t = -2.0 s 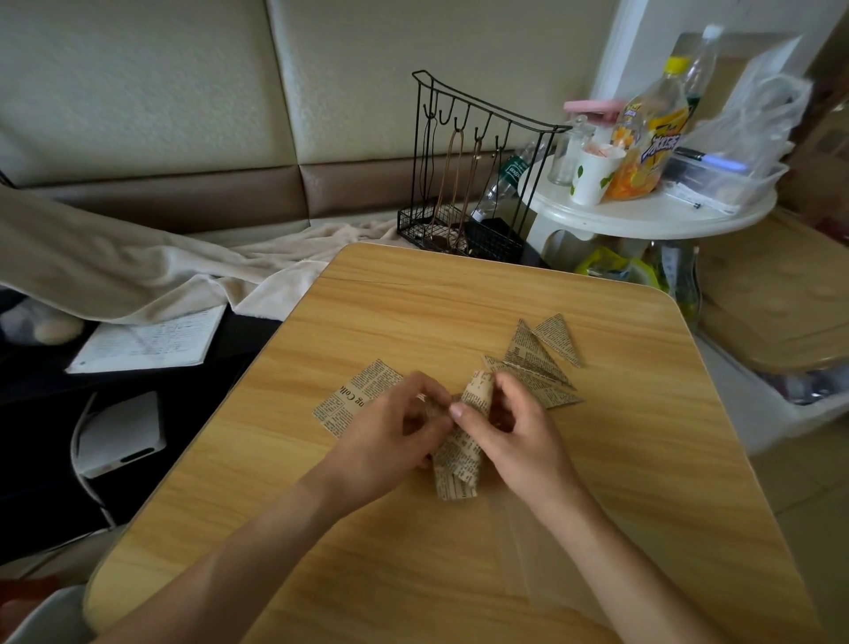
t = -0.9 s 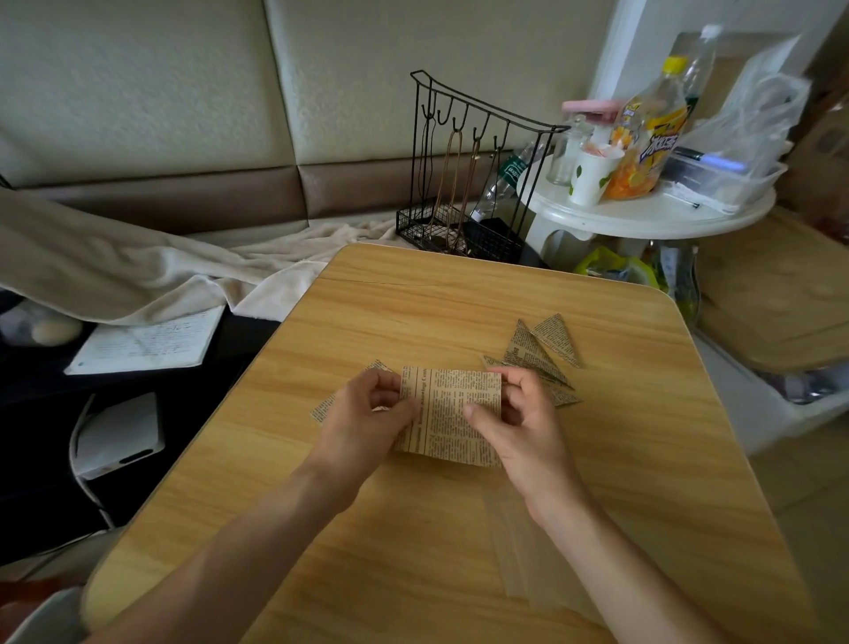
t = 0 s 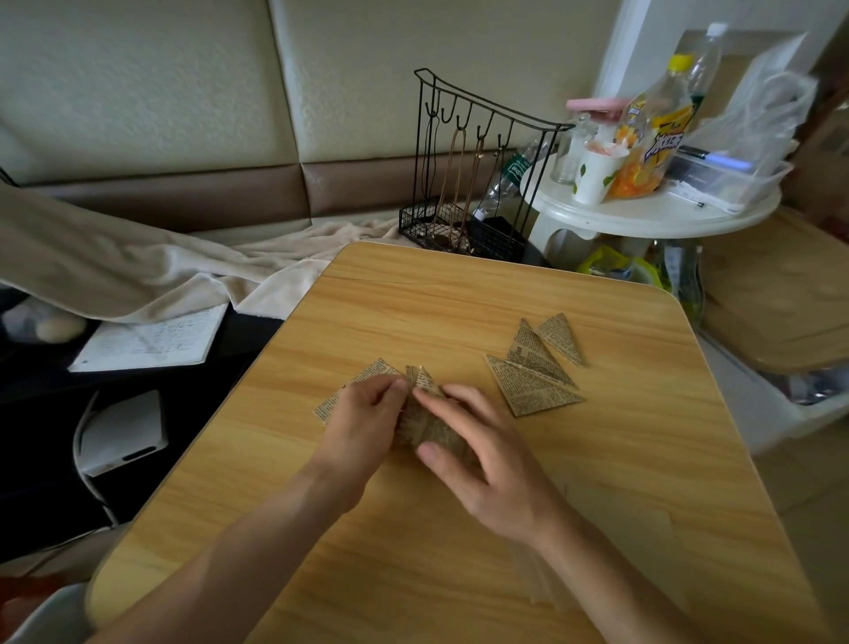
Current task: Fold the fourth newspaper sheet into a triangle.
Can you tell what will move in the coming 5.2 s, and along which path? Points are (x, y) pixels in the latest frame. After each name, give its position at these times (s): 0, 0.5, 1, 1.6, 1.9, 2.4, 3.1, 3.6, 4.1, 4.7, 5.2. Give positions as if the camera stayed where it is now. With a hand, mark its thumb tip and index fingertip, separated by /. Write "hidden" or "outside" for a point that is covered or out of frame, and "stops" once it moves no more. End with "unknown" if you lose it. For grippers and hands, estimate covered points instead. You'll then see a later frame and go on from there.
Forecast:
newspaper-print paper sheet: (424, 414) (433, 418) (439, 417) (439, 401) (437, 403) (435, 412) (438, 423) (434, 424) (429, 424) stops
left hand: (401, 383)/(426, 395) (428, 399)/(427, 383) (417, 389)/(421, 382) (399, 376)/(391, 357) (415, 384)/(415, 363) (437, 393)/(436, 402) (430, 396)/(440, 385) (426, 399)/(440, 387) (422, 402)/(438, 387) (417, 402)/(437, 390) (414, 404)/(435, 396)
right hand: (423, 441)/(416, 390) (444, 422)/(458, 382) (465, 405)/(465, 372) (488, 415)/(462, 399) (473, 395)/(467, 407) (470, 395)/(474, 403) (468, 400)/(480, 390) (468, 399)/(469, 390) (472, 402)/(475, 405) (467, 405)/(476, 410) (464, 404)/(461, 406)

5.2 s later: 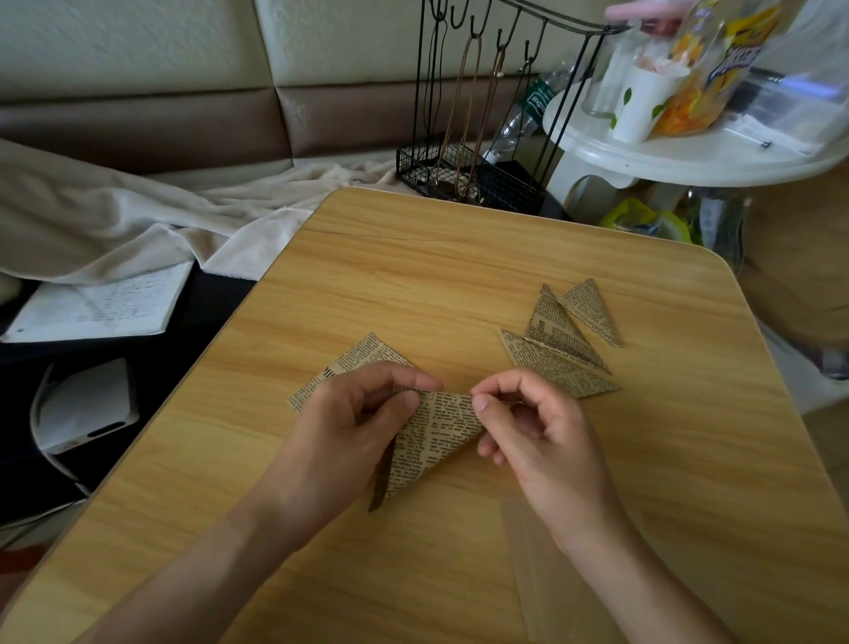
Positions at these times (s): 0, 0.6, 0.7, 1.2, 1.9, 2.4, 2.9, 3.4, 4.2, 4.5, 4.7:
left hand: (412, 396)/(438, 388) (429, 400)/(438, 391) (429, 401)/(438, 392) (427, 399)/(435, 391) (437, 397)/(436, 385) (430, 395)/(430, 381) (436, 396)/(437, 382) (434, 393)/(436, 377) stops

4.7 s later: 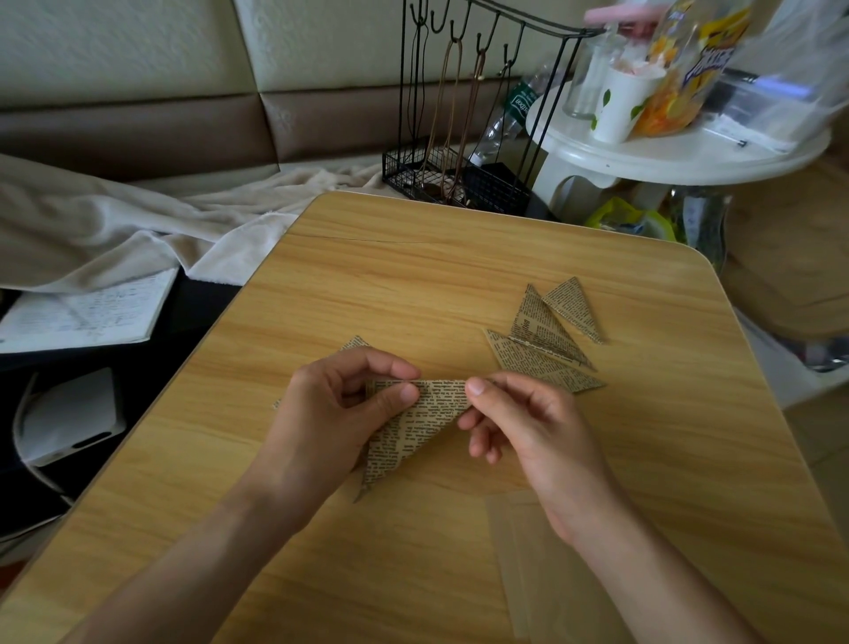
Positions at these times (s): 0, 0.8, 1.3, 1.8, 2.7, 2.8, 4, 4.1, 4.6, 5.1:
newspaper-print paper sheet: (410, 420) (406, 418) (409, 419) (408, 416) (419, 422) (426, 423) (439, 420) (438, 419) (436, 415) (427, 404)
left hand: (417, 393)/(418, 375) (412, 388)/(419, 369) (417, 389)/(421, 373) (414, 385)/(418, 372) (419, 389)/(424, 373) (425, 396)/(427, 377) (425, 407)/(426, 390) (424, 405)/(425, 389) (421, 396)/(421, 381) (413, 386)/(413, 371)
right hand: (471, 386)/(467, 412) (474, 381)/(466, 410) (486, 375)/(466, 415) (472, 371)/(450, 411) (459, 388)/(455, 413) (465, 383)/(461, 410) (461, 385)/(459, 413) (459, 386)/(457, 410) (453, 392)/(460, 427) (442, 404)/(452, 442)

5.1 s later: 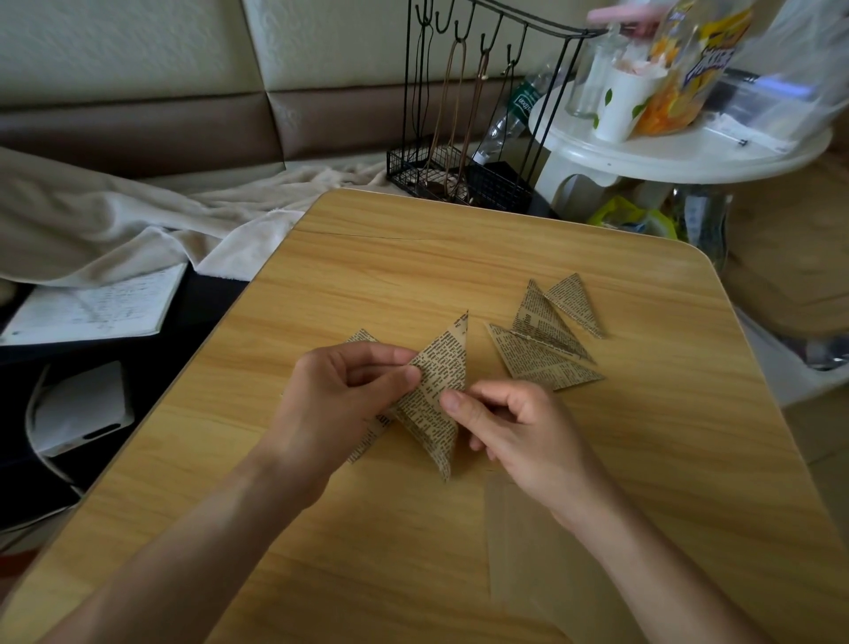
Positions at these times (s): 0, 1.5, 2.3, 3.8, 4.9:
newspaper-print paper sheet: (431, 394) (421, 371) (431, 440) (446, 434) (423, 407)
left hand: (417, 377)/(417, 362) (399, 356)/(397, 346) (435, 383)/(422, 365) (438, 365)/(434, 378) (416, 345)/(413, 351)
right hand: (445, 394)/(454, 431) (434, 419)/(451, 450) (444, 398)/(450, 422) (445, 375)/(450, 391) (448, 378)/(448, 391)

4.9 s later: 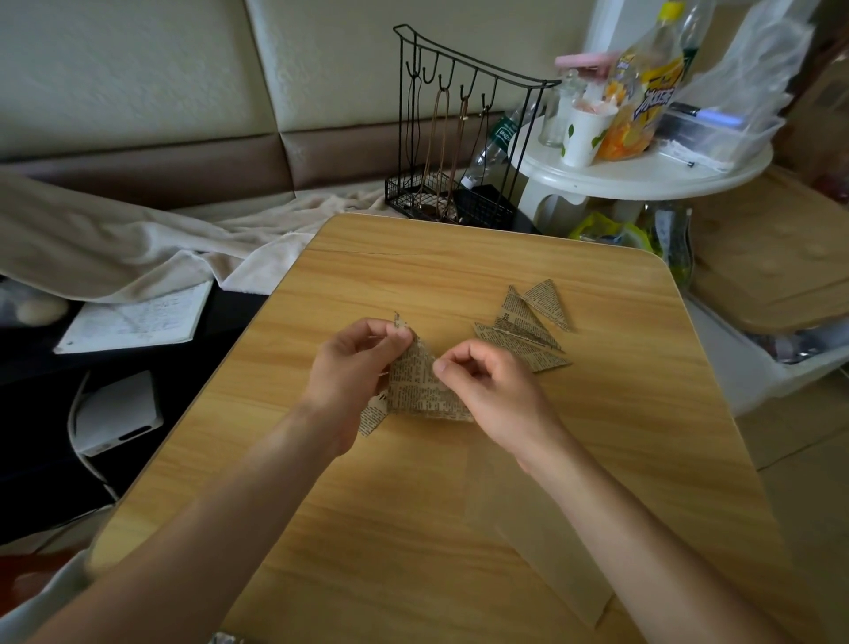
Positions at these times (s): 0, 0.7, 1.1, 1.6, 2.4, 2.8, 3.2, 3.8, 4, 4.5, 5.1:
newspaper-print paper sheet: (418, 385) (429, 397) (429, 398) (402, 371) (446, 393) (445, 384) (439, 379) (448, 374) (450, 390) (452, 402) (464, 419)
left hand: (411, 335)/(409, 340) (415, 326)/(417, 337) (434, 324)/(433, 358) (401, 317)/(391, 343) (442, 377)/(439, 381) (440, 372)/(437, 374) (424, 376)/(430, 371) (423, 364)/(418, 367) (426, 368)/(419, 375) (416, 360)/(416, 360) (430, 369)/(431, 376)
right hand: (437, 361)/(438, 372) (441, 362)/(443, 374) (440, 359)/(443, 373) (443, 366)/(442, 380) (468, 342)/(469, 358) (470, 346)/(478, 368) (465, 344)/(469, 359) (458, 356)/(462, 372) (458, 359)/(458, 359) (452, 362)/(450, 352) (445, 371)/(444, 365)

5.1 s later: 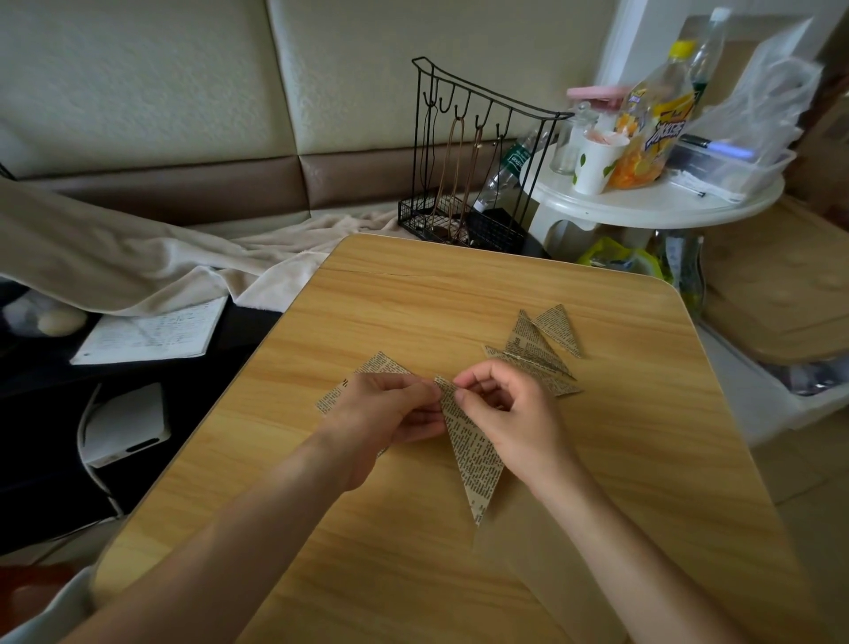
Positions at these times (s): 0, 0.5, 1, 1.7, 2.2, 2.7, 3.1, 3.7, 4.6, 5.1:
newspaper-print paper sheet: (474, 445) (465, 451) (456, 447) (452, 441) (440, 424) (432, 423) (485, 422) (487, 422) (469, 423) (457, 417)
left hand: (440, 393)/(441, 399) (435, 388)/(440, 393) (438, 383)/(441, 390) (447, 380)/(447, 396) (429, 364)/(426, 376) (416, 361)/(416, 383) (443, 392)/(442, 401) (438, 401)/(436, 400) (426, 384)/(423, 393) (413, 378)/(416, 387)
right hand: (456, 395)/(455, 389) (457, 397)/(448, 394) (469, 375)/(453, 392) (450, 395)/(449, 407) (455, 397)/(450, 407) (453, 402)/(452, 413) (472, 386)/(470, 392) (469, 381)/(468, 386) (467, 386)/(467, 395) (477, 385)/(473, 397)

